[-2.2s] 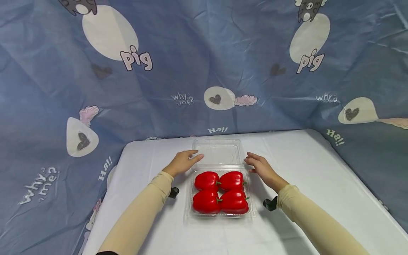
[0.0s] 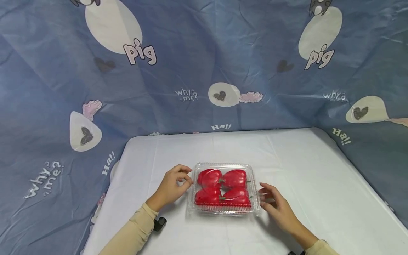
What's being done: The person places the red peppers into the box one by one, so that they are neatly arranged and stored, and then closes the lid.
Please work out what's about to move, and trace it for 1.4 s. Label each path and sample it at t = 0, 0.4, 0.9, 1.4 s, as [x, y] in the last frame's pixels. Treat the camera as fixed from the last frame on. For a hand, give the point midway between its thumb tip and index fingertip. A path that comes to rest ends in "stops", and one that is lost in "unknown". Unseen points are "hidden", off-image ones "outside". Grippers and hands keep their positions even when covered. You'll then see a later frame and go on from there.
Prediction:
left hand: [187, 183] [187, 184] [184, 197] [185, 214]
right hand: [255, 194] [256, 217] [252, 216] [252, 216]

